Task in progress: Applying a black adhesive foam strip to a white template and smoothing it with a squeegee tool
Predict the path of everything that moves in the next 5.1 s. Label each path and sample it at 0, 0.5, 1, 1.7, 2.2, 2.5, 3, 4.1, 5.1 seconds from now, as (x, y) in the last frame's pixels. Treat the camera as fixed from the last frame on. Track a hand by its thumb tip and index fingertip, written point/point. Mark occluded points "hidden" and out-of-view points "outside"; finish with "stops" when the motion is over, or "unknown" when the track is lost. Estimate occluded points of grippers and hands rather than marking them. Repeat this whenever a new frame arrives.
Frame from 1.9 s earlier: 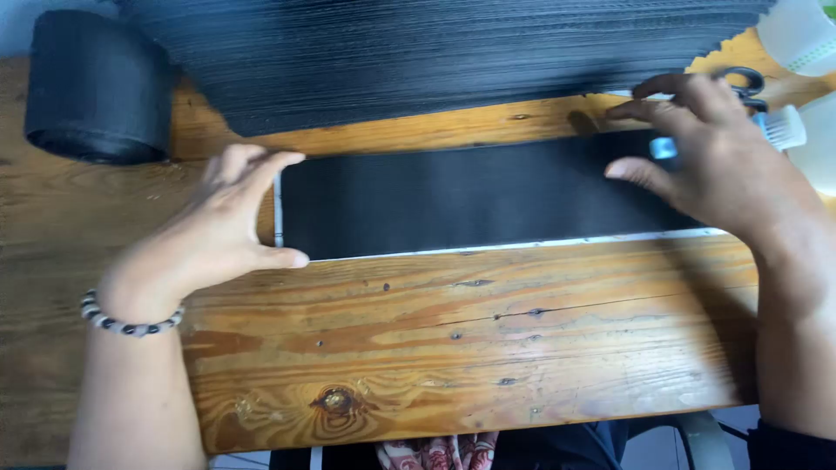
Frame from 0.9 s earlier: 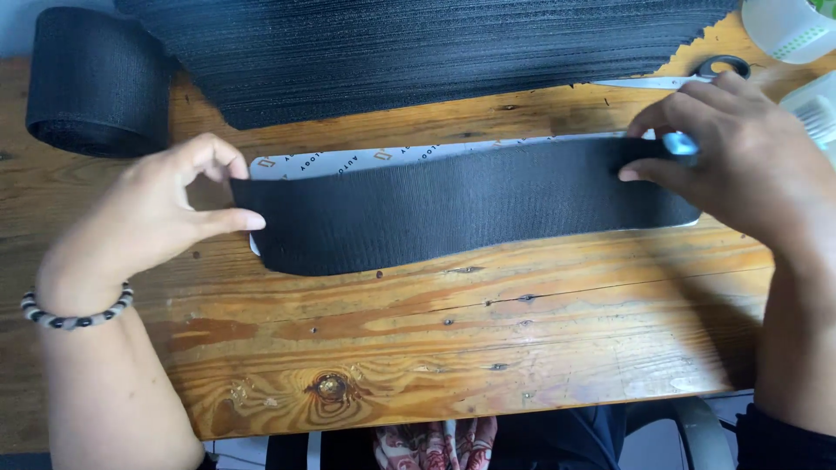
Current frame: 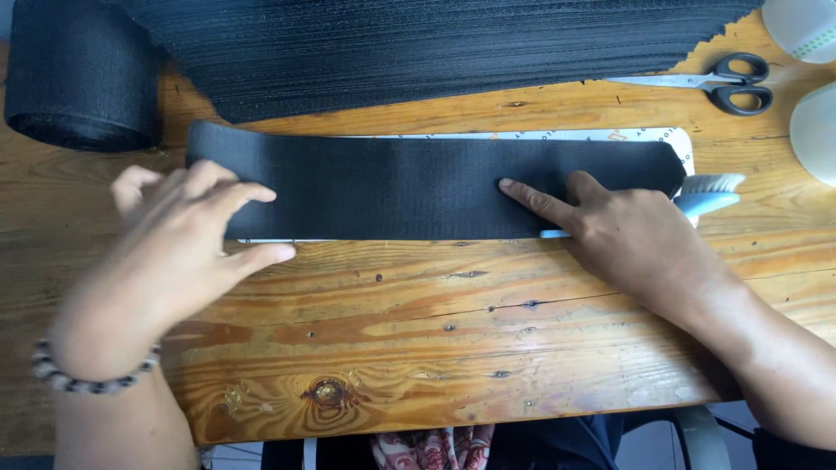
black foam strip: (441, 188) (432, 195) (390, 193) (395, 204) stops
light blue brush: (679, 209) (635, 207) (594, 204) (744, 193) (624, 192) (580, 145) (598, 134) (600, 127) (554, 162)
white printed template: (477, 136) (427, 142) (266, 177) (264, 171) stops
left hand: (287, 256)/(269, 203) (414, 280)/(417, 191) (447, 230)/(452, 168) (447, 233)/(490, 200) (447, 236)/(490, 205) (452, 234)/(495, 203) (449, 235)/(493, 206) (450, 235)/(494, 206) (458, 238)/(483, 195)
right hand: (576, 221)/(508, 184) (540, 212)/(480, 187) (551, 206)/(520, 171) outside/(768, 141) (725, 78)/(629, 166) (624, 101)/(587, 140) (641, 74)/(607, 121) (636, 79)/(606, 116) (613, 181)/(601, 174)

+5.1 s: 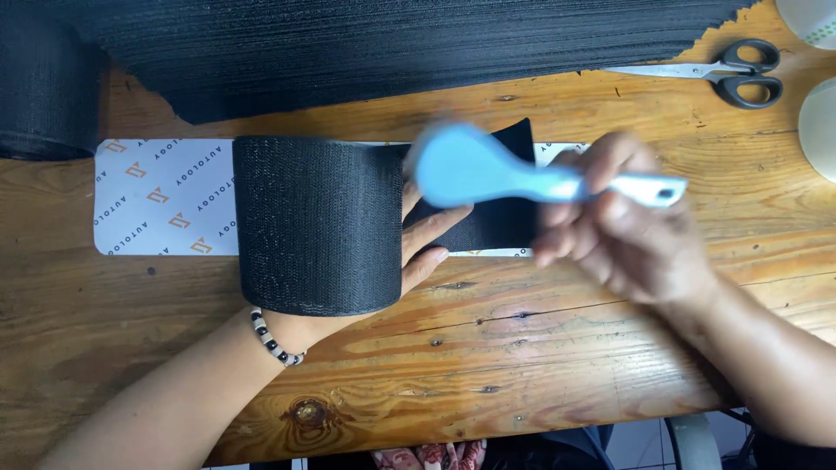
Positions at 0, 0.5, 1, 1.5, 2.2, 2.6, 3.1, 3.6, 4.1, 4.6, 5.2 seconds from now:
black foam strip: (366, 211) (351, 198) (386, 201) (403, 206) (346, 204) (347, 202) (352, 207) (418, 192) (386, 194) (391, 197) (400, 206)
light blue brush: (542, 180) (541, 149) (538, 150) (532, 151) (491, 224) (497, 211) (489, 206) (569, 132) (556, 193) (548, 150) (542, 173)
white printed template: (209, 198) (209, 198) (170, 211) (175, 221) (184, 225) (191, 220) (196, 219) (487, 240) (451, 245) (469, 246) (470, 255)
left hand: (440, 251)/(467, 204) (430, 252)/(434, 176) (421, 250)/(415, 160) (435, 257)/(413, 135) (444, 270)/(422, 141) (445, 271)/(423, 141) (451, 280)/(434, 144) (399, 254)/(391, 141) (364, 257)/(353, 159) (356, 257)/(354, 167) (376, 269)/(371, 182)
right hand: (607, 205)/(594, 194) (564, 147)/(556, 145) (560, 150)/(550, 146) (547, 161)/(526, 149) (499, 220)/(484, 224) (511, 203)/(498, 208) (507, 212)/(493, 208) (596, 125)/(589, 125) (571, 184)/(565, 188) (572, 152)/(561, 148) (559, 165)/(549, 169)

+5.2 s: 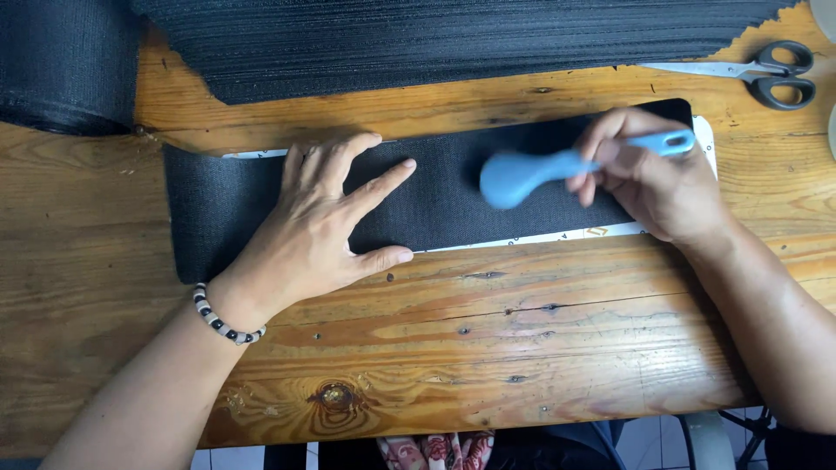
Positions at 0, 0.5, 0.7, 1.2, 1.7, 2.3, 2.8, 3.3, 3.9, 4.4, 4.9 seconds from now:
black foam strip: (438, 191) (440, 195) (439, 198) (453, 206) (459, 212) (478, 187) (487, 197) (506, 219) (541, 195) (575, 228) (575, 218)
light blue brush: (581, 162) (553, 192) (541, 165) (541, 149) (543, 173) (595, 135) (564, 136) (493, 158) (516, 162) (473, 212) (468, 208)
white printed template: (503, 243) (499, 250) (496, 250) (502, 259) (501, 262) (507, 248) (496, 264) (662, 224) (680, 203) (657, 196) (665, 201)
left hand: (410, 253)/(411, 166) (420, 257)/(417, 169) (423, 258)/(418, 170) (437, 272)/(412, 146) (437, 273)/(422, 153) (375, 267)/(361, 144) (396, 275)/(381, 157) (421, 287)/(398, 171) (412, 282)/(405, 149) (413, 283)/(403, 146) (394, 279)/(377, 129)
right hand: (601, 154)/(588, 159) (570, 190)/(559, 188) (561, 173)/(548, 162) (561, 161)/(547, 149) (563, 171)/(554, 173) (620, 122)/(612, 132) (589, 132)/(579, 129) (513, 154)/(509, 152) (539, 153)/(535, 164) (483, 212)/(477, 219) (490, 207)/(476, 205)

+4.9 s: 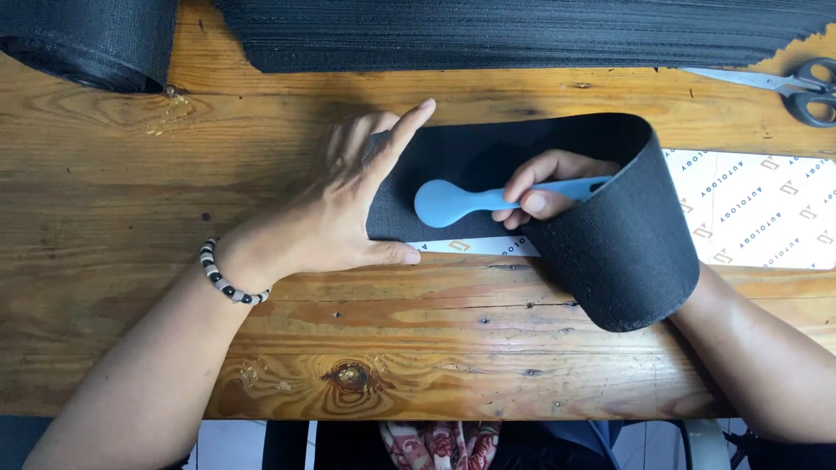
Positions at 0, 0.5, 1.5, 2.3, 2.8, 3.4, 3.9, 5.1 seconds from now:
black foam strip: (614, 215) (612, 200) (618, 211) (547, 130) (513, 142) (464, 139) (433, 136) (510, 136)
light blue brush: (503, 198) (535, 144) (497, 189) (667, 70) (744, 74) (730, 87) (678, 82) (661, 56)
white printed template: (725, 209) (725, 209) (725, 209) (725, 209) (725, 209) (630, 227) (576, 220) (556, 211)
left hand: (419, 265)/(421, 109) (389, 167)/(351, 65) (406, 178)/(416, 191) (275, 117)/(328, 88) (221, 123)/(273, 142) (175, 105)/(220, 117) (144, 95)/(191, 107) (221, 91)/(248, 49)
right hand: (528, 198)/(510, 196) (558, 147)/(542, 139) (535, 214)/(501, 206) (702, 75)/(678, 61) (766, 72)/(740, 53) (690, 107)/(703, 71) (686, 106)/(660, 100) (810, 92)/(802, 92)

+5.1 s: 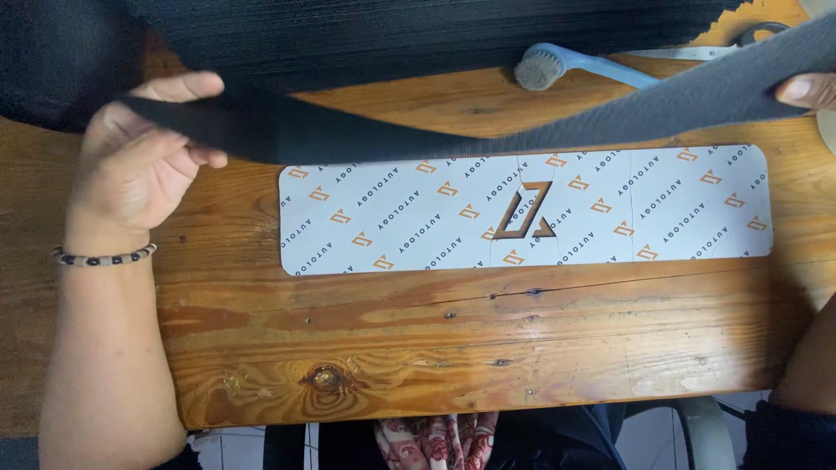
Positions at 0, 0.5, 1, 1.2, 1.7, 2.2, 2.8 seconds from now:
black foam strip: (477, 144) (473, 79) (482, 83) (482, 90) (489, 87) (479, 100) (477, 94)
left hand: (184, 131)/(209, 91) (185, 81)/(199, 68) (209, 98)/(181, 75) (211, 100)/(185, 75) (227, 105)/(202, 86) (214, 101)/(187, 83) (212, 111)/(188, 70)

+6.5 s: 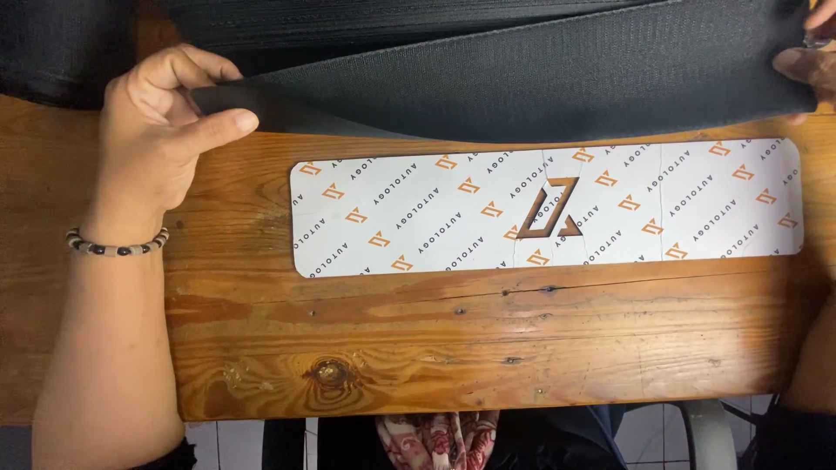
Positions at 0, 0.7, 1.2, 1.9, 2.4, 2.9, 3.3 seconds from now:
black foam strip: (509, 86) (501, 85) (512, 100) (504, 113) (503, 107) (500, 110) (504, 133)
left hand: (253, 119)/(219, 92) (235, 108)/(210, 68) (266, 144)/(265, 57) (294, 159)/(293, 86) (321, 170)/(296, 83) (297, 162)/(287, 109) (292, 162)/(295, 124)
right hand: (785, 61)/(800, 35) (405, 44)/(397, 41) (669, 45)/(646, 33) (745, 105)/(753, 53) (711, 110)/(718, 54) (692, 122)/(693, 46) (664, 126)/(690, 81)

